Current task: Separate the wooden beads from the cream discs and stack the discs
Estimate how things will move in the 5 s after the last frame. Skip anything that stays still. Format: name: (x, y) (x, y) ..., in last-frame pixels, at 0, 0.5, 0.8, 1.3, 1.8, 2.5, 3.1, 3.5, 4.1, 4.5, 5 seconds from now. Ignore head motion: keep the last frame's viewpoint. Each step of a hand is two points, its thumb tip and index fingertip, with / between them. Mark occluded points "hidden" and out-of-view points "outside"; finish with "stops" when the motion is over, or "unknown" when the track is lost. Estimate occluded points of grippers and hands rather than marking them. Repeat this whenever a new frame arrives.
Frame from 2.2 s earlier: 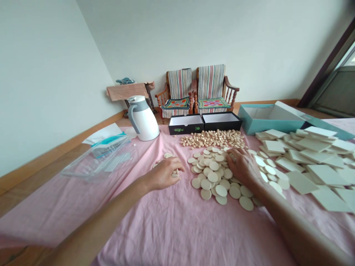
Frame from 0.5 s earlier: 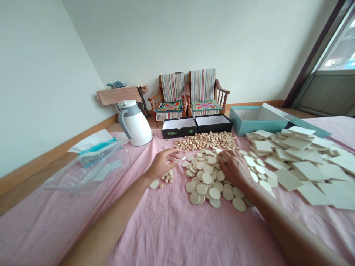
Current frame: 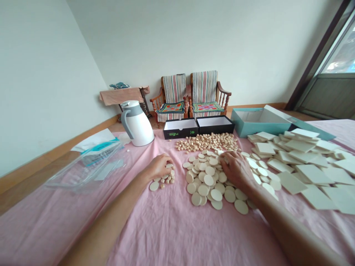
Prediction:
cream disc: hidden hidden hidden hidden hidden hidden (162, 161) (162, 161) (162, 160) (179, 161) (182, 173)
small wooden beads: hidden hidden hidden hidden hidden (173, 179) (174, 176) (179, 153) hidden hidden hidden
left hand: (168, 169)/(173, 167) (169, 165)/(170, 165) (176, 164)/(177, 163) (183, 152)/(185, 151) (171, 176)/(175, 176) (174, 166)/(177, 168) (175, 178)/(181, 179) (181, 155)/(183, 154) (161, 163)/(164, 160) (174, 163)/(177, 159) (169, 177)/(177, 175)

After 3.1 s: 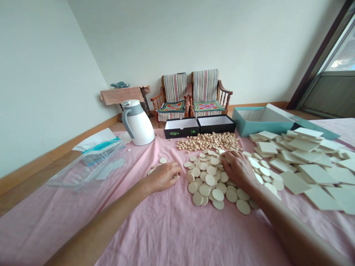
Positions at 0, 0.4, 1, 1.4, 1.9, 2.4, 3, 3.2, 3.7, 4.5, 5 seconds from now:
cream disc: (163, 160) (163, 160) (163, 160) (180, 161) (183, 172) stops
cream disc: hidden (171, 174) (171, 174) (171, 174) (171, 174) (171, 174) (171, 174) (171, 174) (167, 175) (182, 172) (182, 178)
small wooden beads: (175, 176) (180, 152) hidden hidden hidden hidden hidden hidden hidden hidden hidden
left hand: (176, 177)/(182, 178) (182, 154)/(184, 154) (162, 162)/(165, 160) (175, 163)/(178, 158) (170, 176)/(178, 175) (177, 174)/(180, 173) (180, 152)/(182, 151) (175, 147)/(177, 145) (164, 177)/(172, 176) (169, 180)/(177, 177) (166, 183)/(171, 184)

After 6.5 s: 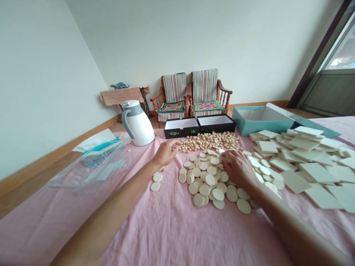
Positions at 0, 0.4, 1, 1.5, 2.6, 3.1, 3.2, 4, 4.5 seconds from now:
cream disc: (158, 177) (158, 177) (158, 177) (158, 177) (158, 177) (158, 177) (158, 177) (159, 180) (170, 200)
cream disc: (162, 168) (162, 168) (162, 168) (162, 168) (154, 171) (180, 168) (179, 180) stops
left hand: (176, 151)/(181, 147) (161, 171)/(166, 173) (155, 167)/(160, 166) (162, 154)/(167, 149) (152, 174)/(159, 171) (173, 167)/(173, 165) (168, 173)/(165, 171) (167, 173)/(166, 171) (166, 170)/(167, 168)

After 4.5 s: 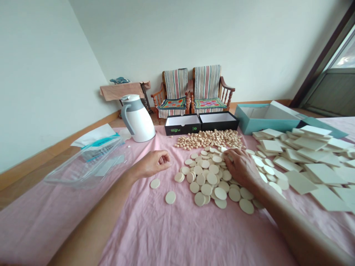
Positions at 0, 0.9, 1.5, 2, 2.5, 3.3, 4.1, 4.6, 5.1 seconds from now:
cream disc: (170, 197) (170, 197) (171, 197) (181, 180) hidden hidden hidden hidden hidden
left hand: (167, 167)/(167, 166) (155, 188)/(158, 181) (173, 209)/(190, 170) (174, 185)/(183, 168) (187, 167)/(190, 162) (175, 170)/(170, 156) (156, 177)/(154, 165) (161, 174)/(161, 161) (177, 135)/(176, 134)
right hand: (226, 157)/(225, 156) (226, 158)/(224, 155) (226, 157)/(224, 156) (226, 157)/(224, 156) (226, 157)/(224, 156) (221, 158)/(219, 152) (218, 161)/(219, 154) stops

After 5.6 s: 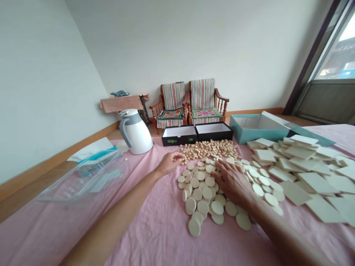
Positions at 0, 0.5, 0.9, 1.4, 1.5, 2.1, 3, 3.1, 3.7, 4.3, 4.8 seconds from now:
cream disc: (181, 179) (180, 181) (155, 174) (154, 174) (152, 174) hidden hidden hidden hidden hidden hidden
cream disc: hidden hidden (182, 185) (182, 185) (182, 185) (155, 170) (153, 174) (153, 174) hidden hidden hidden
cream disc: hidden hidden (186, 174) (186, 174) (186, 174) (186, 174) (186, 174) (186, 174) (165, 166) (154, 173) (154, 173)
left hand: (182, 160)/(185, 158) (181, 183)/(184, 177) (156, 176)/(160, 171) (160, 175)/(165, 169) (174, 183)/(180, 177) (156, 175)/(160, 170) (177, 176)/(185, 171) (182, 178)/(192, 174) (167, 171)/(168, 166) (157, 176)/(155, 174) (170, 172)/(172, 165)

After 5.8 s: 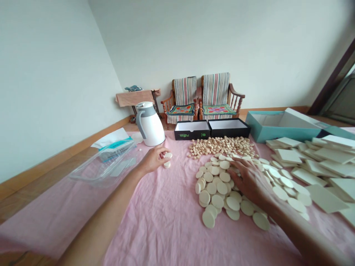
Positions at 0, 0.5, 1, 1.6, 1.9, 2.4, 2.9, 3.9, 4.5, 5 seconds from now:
cream disc: (168, 155) (167, 162) (166, 162) (165, 160) (165, 161) (166, 161) (166, 162) hidden hidden hidden
cream disc: (200, 174) (200, 174) (200, 174) (200, 174) (200, 174) (200, 174) (199, 174) (166, 162) stops
left hand: (171, 158)/(171, 154) (169, 165)/(169, 162) (167, 167)/(167, 158) (168, 162)/(165, 160) (165, 162)/(168, 156) (169, 164)/(171, 155) (198, 178)/(210, 173) (169, 166)/(168, 161) (198, 174)/(207, 171) (192, 171)/(202, 168)

